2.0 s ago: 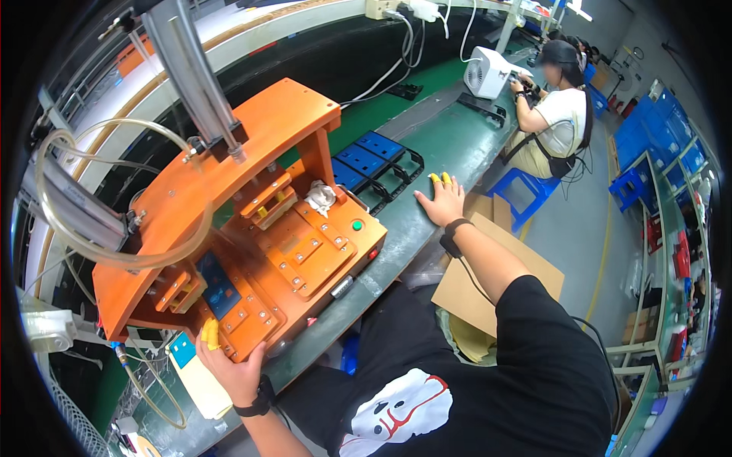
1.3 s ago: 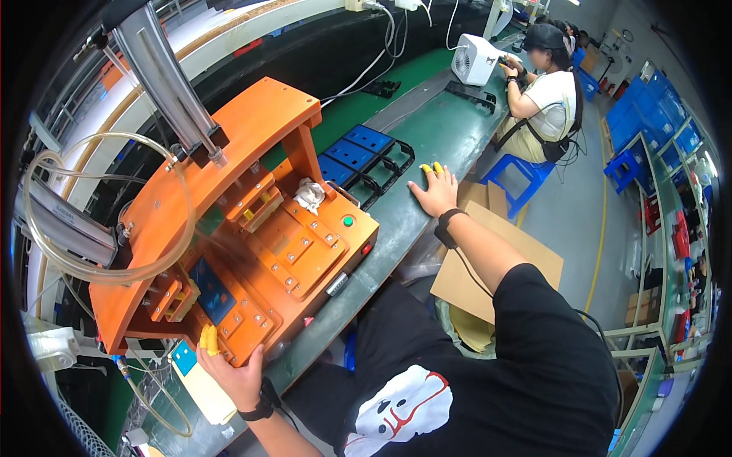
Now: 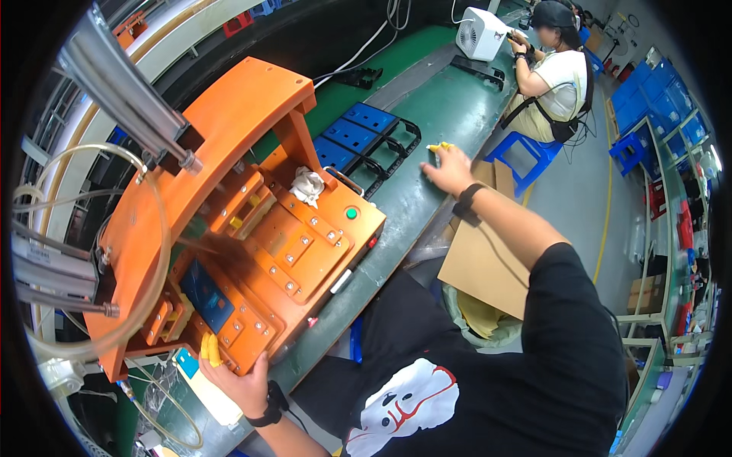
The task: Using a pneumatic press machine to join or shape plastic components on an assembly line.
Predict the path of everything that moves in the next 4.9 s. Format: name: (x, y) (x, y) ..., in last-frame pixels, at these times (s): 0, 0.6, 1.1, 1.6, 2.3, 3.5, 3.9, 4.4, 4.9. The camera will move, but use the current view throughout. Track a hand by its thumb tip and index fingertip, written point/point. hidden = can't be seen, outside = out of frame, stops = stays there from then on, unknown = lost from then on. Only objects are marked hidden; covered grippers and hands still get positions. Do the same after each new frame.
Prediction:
black plastic frame: (357, 78) (351, 89) (426, 94) (311, 424) (209, 332) (224, 324) stops
yellow backing sheet: (215, 395) (215, 395) (215, 395) (215, 395) (205, 414) (239, 433) (255, 423) (281, 430) (477, 311)
blue adhesive film: (186, 363) (186, 363) (186, 363) (186, 363) (186, 384) hidden (231, 409) (253, 420) (318, 414)
left hand: (258, 354)/(211, 340) (246, 381)/(209, 352) (248, 373)/(209, 349) (237, 389)/(225, 386) (221, 414)/(220, 416) (253, 444)/(248, 442) (323, 426)/(304, 419) (284, 420)/(275, 421) (303, 432)/(294, 426)
right hand: (427, 160)/(437, 151) (370, 86)/(364, 84) (446, 95)/(447, 94) (453, 416)/(432, 396) (249, 351)/(221, 322) (265, 408)/(236, 382) (271, 396)/(267, 397) (304, 414)/(309, 409) (485, 308)/(484, 316)

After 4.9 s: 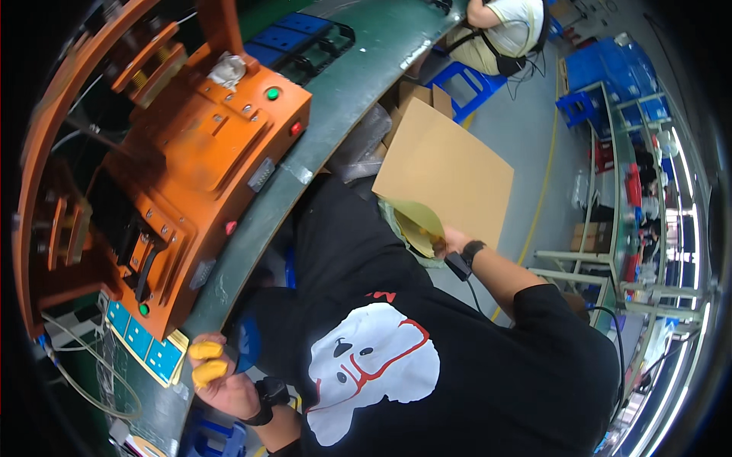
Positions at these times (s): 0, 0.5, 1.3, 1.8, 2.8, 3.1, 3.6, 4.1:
black plastic frame: (126, 232) (126, 232) (122, 250) (401, 86) (404, 42) (368, 22) (336, 20) (335, 17)
blue adhesive film: hidden hidden hidden (388, 80) (398, 33) (360, 14) (326, 12) (326, 9)
blue adhesive film: (245, 343) (217, 341) (172, 336) (134, 229) (116, 216) stops
left hand: (236, 374)/(227, 370) (242, 322)/(233, 312) (157, 325)/(140, 308) (105, 220)/(102, 213) (117, 265)/(107, 248) (149, 305)/(129, 290) (158, 304)/(130, 298) (155, 299)/(132, 291)
right hand: (427, 225)/(427, 233) (414, 209)/(413, 213) (152, 225)/(146, 215) (457, 116)/(446, 113) (438, 73)/(426, 71) (402, 40)/(392, 39) (368, 32)/(364, 41) (345, 27)/(355, 36)

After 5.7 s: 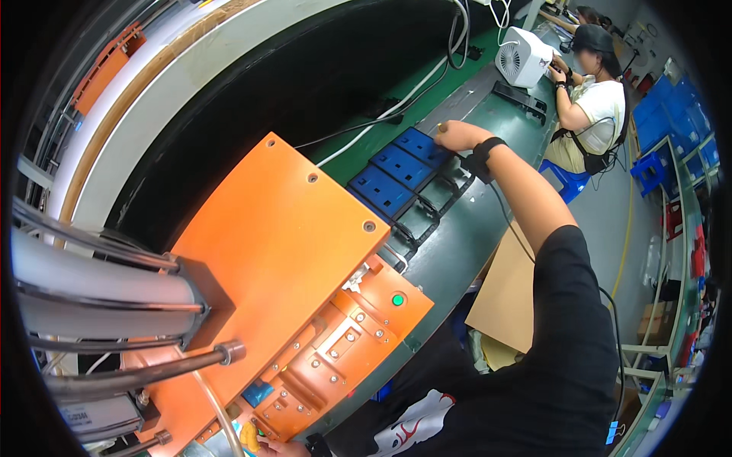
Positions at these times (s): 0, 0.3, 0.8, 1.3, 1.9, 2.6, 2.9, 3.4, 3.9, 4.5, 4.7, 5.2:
black plastic frame: (391, 112) (386, 116) (396, 142) outside (237, 432) outside outside outside outside (264, 452) outside (502, 286)
blue adhesive film: (257, 393) (257, 393) (257, 393) (257, 393) hidden hidden hidden hidden hidden hidden hidden (485, 270)
blue adhesive film: (254, 452) (254, 452) (254, 452) (254, 452) (254, 452) (255, 451) (252, 449) (213, 452) outside outside (276, 445) (236, 362)
left hand: (264, 438)/(250, 421) (266, 442)/(252, 421) (262, 431)/(251, 419) (252, 441)/(242, 431) (283, 431)/(264, 428) (273, 432)/(264, 430) (246, 428)/(240, 426) (198, 450)/(197, 449) outside (269, 440)/(257, 431) (235, 391)/(227, 374) (205, 333)/(192, 315)
right hand: (437, 141)/(443, 141) (411, 113)/(401, 103) (433, 147)/(429, 140) outside (291, 422)/(267, 418) (292, 444)/(261, 437) (288, 453)/(261, 435) (311, 453)/(284, 442) (330, 455)/(315, 454) (295, 440)/(290, 435) (429, 407)/(419, 400) (553, 290)/(543, 287)

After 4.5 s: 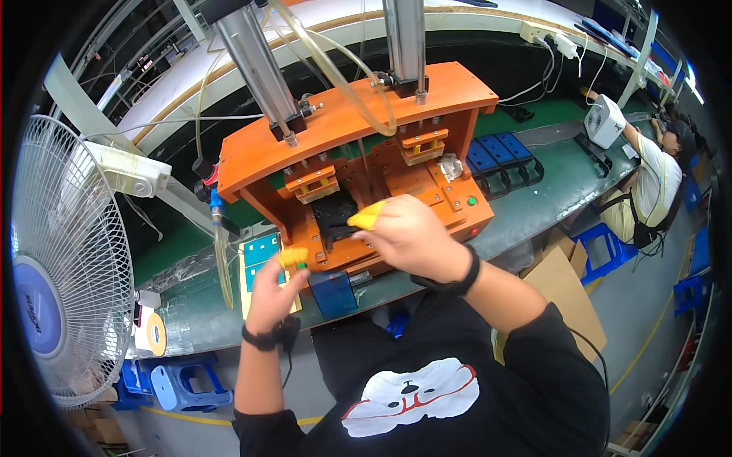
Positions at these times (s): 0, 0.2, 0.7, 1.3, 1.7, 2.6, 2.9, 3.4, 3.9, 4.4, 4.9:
black plastic frame: (340, 219) (433, 239) (542, 239) (566, 173) (545, 151) (532, 147) stops
black plastic frame: (518, 113) (518, 113) (518, 113) (518, 113) (518, 113) (518, 113) (477, 114) (489, 116) (547, 173) (319, 246) (320, 217)
blue adhesive film: hidden hidden (532, 233) (559, 164) (539, 143) (527, 141) stops
blue adhesive film: (333, 294) (335, 245) (331, 195) (333, 207) (333, 207) (333, 207) (333, 207) (333, 207) (333, 207) (333, 207) hidden
left hand: (306, 273)/(303, 257) (308, 220)/(308, 208) (299, 187)/(295, 171) (294, 200)/(292, 185) (293, 264)/(285, 245) (300, 258)/(293, 249) (308, 259)/(297, 251) (294, 273)/(287, 258) (313, 264)/(306, 248) (284, 301)/(281, 293) (295, 304)/(280, 294)
right hand: (362, 238)/(363, 229) (483, 244)/(479, 232) (578, 274)/(572, 267) (582, 202)/(576, 199) (561, 171)/(554, 173) (543, 151)/(548, 163) (476, 137)/(470, 127) (491, 127)/(488, 122) (607, 169)/(599, 163) (398, 289)/(364, 278) (350, 252)/(336, 217)

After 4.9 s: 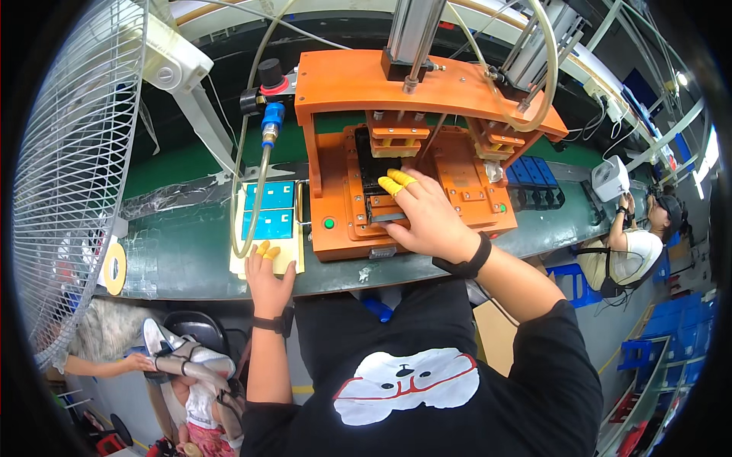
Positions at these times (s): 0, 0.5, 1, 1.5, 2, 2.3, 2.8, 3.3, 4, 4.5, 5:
black plastic frame: (381, 177) (388, 190) (388, 190) (388, 190) (388, 190) (388, 190) (452, 205) (527, 249) (526, 175) hidden hidden
blue adhesive film: hidden hidden hidden hidden hidden hidden hidden (518, 242) (519, 166) hidden hidden
blue adhesive film: (268, 224) (268, 224) (274, 221) (243, 222) (221, 267) (307, 308) (385, 233) (370, 162) (377, 175) stops
left hand: (291, 265)/(276, 250) (296, 256)/(279, 237) (292, 238)/(279, 227) (218, 202)/(217, 209) (191, 269)/(193, 260) (276, 304)/(278, 288) (341, 206)/(345, 187) (337, 139)/(335, 128) (333, 144)/(330, 130) (344, 225)/(331, 195) (353, 231)/(321, 203)
right hand: (388, 223)/(388, 182) (394, 230)/(390, 204) (323, 270)/(321, 230) (301, 296)/(292, 272) (342, 299)/(335, 283) (404, 243)/(408, 220) (491, 217)/(491, 203) (552, 281)/(551, 274) (547, 209)/(542, 205) (484, 134)/(478, 133) (488, 146)/(488, 146)

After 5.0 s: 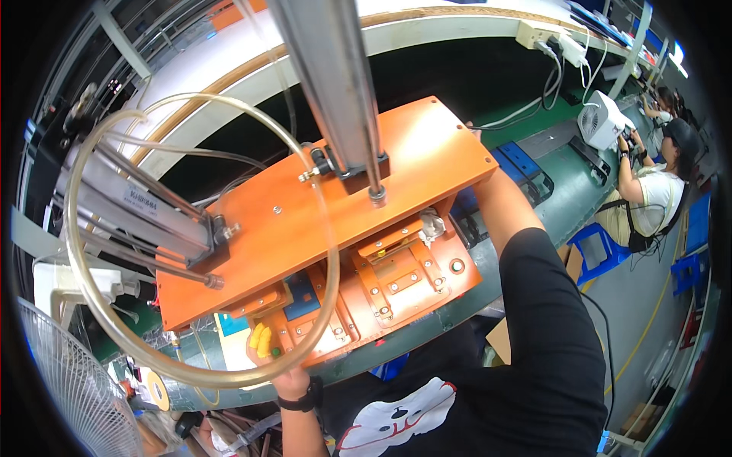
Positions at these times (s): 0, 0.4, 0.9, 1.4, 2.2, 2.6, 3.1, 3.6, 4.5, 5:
black plastic frame: hidden hidden (520, 297) (302, 347) (301, 315) stops
yellow backing sheet: (237, 343) (237, 343) (237, 343) (243, 347) (242, 387) (249, 407) (281, 414) (313, 429) (505, 381) (501, 380)
blue adhesive film: (233, 323) (233, 323) (233, 323) (236, 317) hidden hidden (264, 388) (290, 403) (370, 388) (373, 390)
left hand: (293, 357)/(265, 332) (286, 355)/(268, 331) (258, 361)/(246, 352) (263, 354)/(261, 348) (248, 399)/(247, 392) (269, 422)/(264, 414) (333, 428)/(316, 415) (316, 410)/(306, 403) (335, 388)/(334, 377) (348, 394)/(345, 380)
right hand: (445, 155)/(446, 153) (468, 154)/(466, 150) (612, 269)/(592, 256) (355, 371)/(331, 374) (315, 368)/(290, 345) (294, 394)/(280, 365) (304, 389)/(298, 387) (324, 415)/(321, 407) (507, 387)/(502, 393) (510, 392)/(502, 394)

